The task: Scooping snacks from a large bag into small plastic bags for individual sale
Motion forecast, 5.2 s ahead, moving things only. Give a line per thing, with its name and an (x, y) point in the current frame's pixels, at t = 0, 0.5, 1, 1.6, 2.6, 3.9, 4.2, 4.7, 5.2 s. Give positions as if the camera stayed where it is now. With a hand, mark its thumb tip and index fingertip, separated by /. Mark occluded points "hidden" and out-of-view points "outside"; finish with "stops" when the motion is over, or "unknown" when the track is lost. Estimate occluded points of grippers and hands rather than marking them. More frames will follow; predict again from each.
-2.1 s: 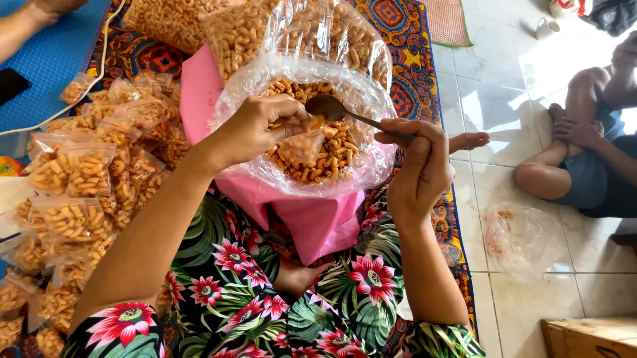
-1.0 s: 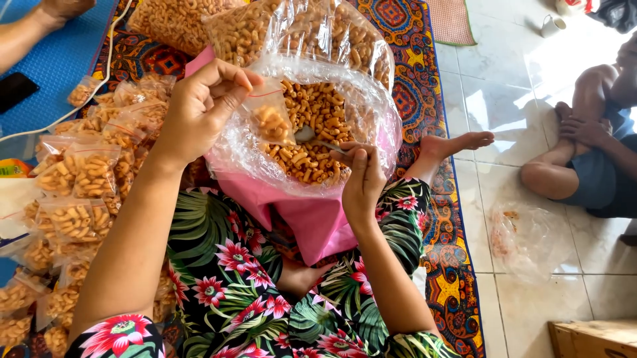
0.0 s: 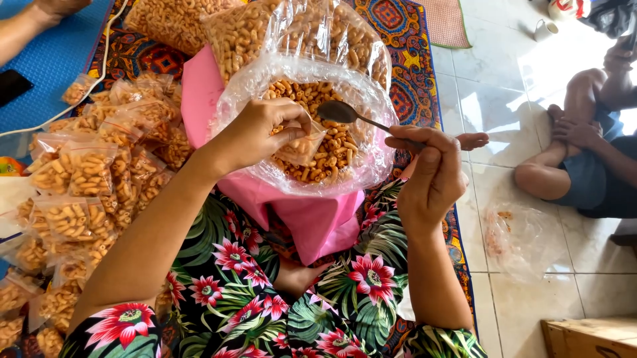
metal spoon: (366, 120) (374, 134) (331, 159) (356, 135) (351, 128) hidden hidden (331, 277) (342, 285)
small clear zip bag: (301, 142) (295, 138) (267, 121) (290, 143) (303, 146) (323, 186) (322, 222) (160, 235) hidden
left hand: (305, 131)/(309, 132) (294, 122)/(301, 124) (255, 102)/(258, 102) (283, 126)/(288, 131) (304, 129)/(306, 130) (338, 198)/(331, 192) (322, 222)/(318, 218) (137, 212)/(139, 194) (114, 251)/(97, 239)
right hand: (438, 148)/(411, 137) (460, 157)/(426, 146) (384, 159)/(365, 166) (420, 151)/(398, 149) (415, 156)/(388, 145) (343, 195)/(347, 194) (342, 223)/(344, 223) (326, 234)/(316, 237) (337, 233)/(327, 238)

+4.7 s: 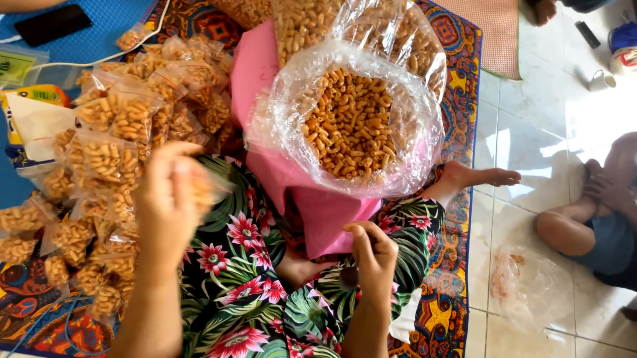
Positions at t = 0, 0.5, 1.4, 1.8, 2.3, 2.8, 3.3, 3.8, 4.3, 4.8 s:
metal spoon: (351, 272) (359, 283) (366, 283) (364, 280) (359, 250) (353, 221) (355, 221) hidden hidden hidden
small clear zip bag: hidden hidden hidden hidden hidden (273, 121) (274, 106) (254, 76) (351, 171) (373, 201)
large open plastic bag of snacks: (350, 121) (350, 121) (350, 121) (350, 121) (355, 114) (368, 106) (370, 103) (368, 110) (393, 116) (393, 116)
left hand: (189, 161)/(195, 145) (147, 194)/(136, 178) (260, 106)/(258, 103) (261, 100)/(263, 92) (266, 96)/(266, 83) (271, 101)/(267, 97) (272, 80)/(279, 84) (227, 69)/(241, 59) (345, 170)/(347, 164) (374, 218)/(393, 210)
right hand: (356, 229)/(346, 229) (366, 232)/(354, 233) (378, 232)/(366, 233) (374, 228)/(361, 228) (332, 160)/(336, 159) (376, 146)/(363, 156) (376, 145)/(364, 159) (360, 156)/(353, 165) (408, 185)/(397, 176) (377, 209)/(385, 218)

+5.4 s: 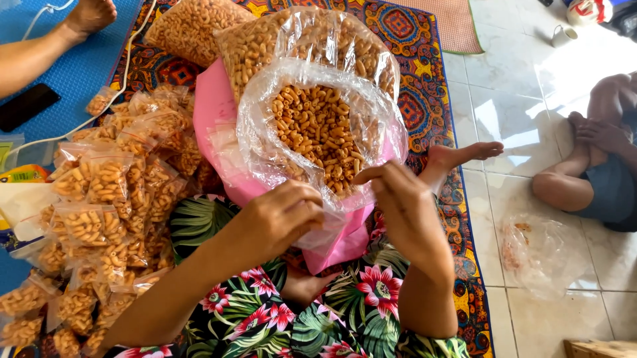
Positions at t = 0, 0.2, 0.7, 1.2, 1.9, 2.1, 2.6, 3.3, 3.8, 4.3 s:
metal spoon: hidden (391, 148) (368, 131) (354, 140) (377, 119) (361, 123) (356, 170) (360, 146) (369, 123) (349, 136)
small clear zip bag: (320, 225) (329, 212) (286, 196) (317, 163) (320, 164) (316, 164) (298, 133) (299, 153) (310, 156) (318, 156)
left hand: (317, 219)/(319, 217) (331, 195)/(332, 196) (295, 182)/(296, 172) (308, 149)/(315, 152) (322, 148)/(324, 153) (325, 147)/(326, 153) (292, 112)/(297, 117) (295, 132)/(299, 134) (313, 136)/(315, 140) (319, 135)/(321, 140)
right hand: (375, 180)/(352, 182) (415, 142)/(388, 119) (399, 135)/(379, 130) (403, 143)/(384, 144) (448, 87)/(424, 83) (412, 90)/(388, 94) (410, 149)/(389, 156) (413, 155)/(396, 155) (437, 135)/(414, 131) (406, 146)/(382, 143)

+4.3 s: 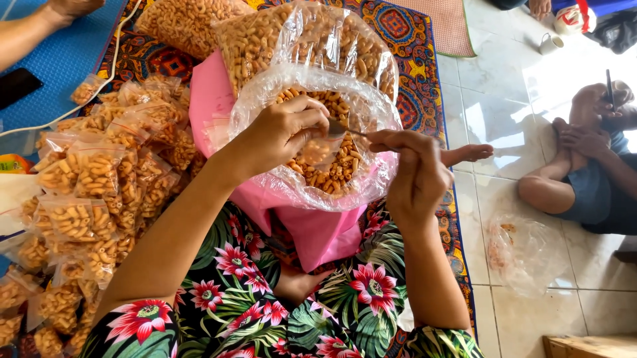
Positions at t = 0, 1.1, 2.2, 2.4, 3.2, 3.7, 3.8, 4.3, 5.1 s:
metal spoon: (354, 132) (337, 149) (362, 134) (351, 133) (341, 145) (366, 165) (356, 161) (356, 144) (362, 121)
small clear zip bag: (318, 151) (295, 137) (305, 153) (312, 155) (312, 158) (303, 153) (305, 151) (306, 152) (308, 157)
left hand: (320, 130)/(322, 135) (290, 114)/(293, 118) (317, 133)/(321, 135) (317, 133)/(327, 135) (305, 141)/(326, 139) (296, 130)/(311, 123) (298, 125)/(315, 118) (308, 131)/(310, 134) (312, 137)/(319, 139)
right hand: (412, 144)/(387, 140) (368, 158)/(352, 159) (417, 165)/(399, 152) (395, 146)/(378, 140) (369, 141)/(353, 139) (403, 151)/(382, 159) (393, 157)/(374, 162) (398, 156)/(381, 155) (419, 119)/(393, 112)

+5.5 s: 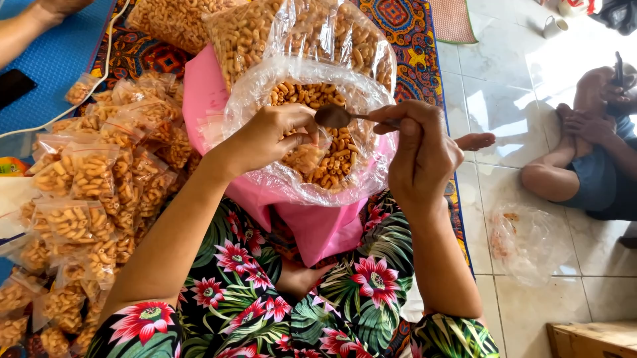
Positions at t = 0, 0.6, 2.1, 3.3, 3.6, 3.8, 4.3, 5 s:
metal spoon: (358, 116) (369, 122) (370, 122) (341, 159) (376, 145) (363, 126) (340, 123) (354, 155)
small clear zip bag: (307, 154) (304, 151) (299, 150) (277, 132) (290, 143) (294, 147) (293, 147) (285, 136)
left hand: (312, 135)/(315, 142) (305, 132)/(308, 135) (303, 134)/(305, 140) (275, 115)/(279, 123) (292, 131)/(296, 136) (299, 134)/(301, 139) (298, 131)/(303, 135) (288, 116)/(286, 118)
right hand: (413, 118)/(389, 115) (458, 131)/(425, 122) (450, 135)/(427, 134) (392, 168)/(373, 169) (450, 158)/(427, 149) (438, 139)/(414, 127) (399, 131)/(375, 121) (389, 150)/(370, 151)

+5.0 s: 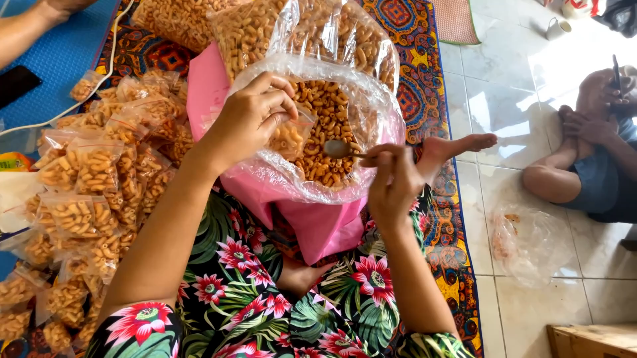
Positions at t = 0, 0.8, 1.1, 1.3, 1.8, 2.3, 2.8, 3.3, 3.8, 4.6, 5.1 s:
metal spoon: (356, 155) (373, 134) (359, 127) (344, 122) (357, 149) (345, 145) (360, 127) (345, 124) hidden hidden hidden
small clear zip bag: (289, 135) (295, 143) (297, 144) (295, 143) (287, 135) (286, 136) (299, 145) (298, 146) (325, 168) (341, 199) (324, 219)
left hand: (291, 116)/(290, 118) (300, 128)/(302, 131) (302, 130)/(304, 133) (298, 128)/(301, 131) (278, 118)/(285, 125) (285, 117)/(288, 119) (305, 129)/(306, 130) (302, 131)/(304, 132) (322, 152)/(327, 151) (358, 207)/(355, 197) (326, 214)/(332, 215)
right hand: (392, 150)/(372, 151) (439, 155)/(418, 150) (419, 154)/(397, 145) (397, 158)/(379, 142) (390, 145)/(372, 148) (389, 159)/(371, 159) (426, 150)/(403, 137) (405, 131)/(378, 122) (367, 165)/(364, 154) (362, 199)/(364, 206) (347, 221)/(348, 229)

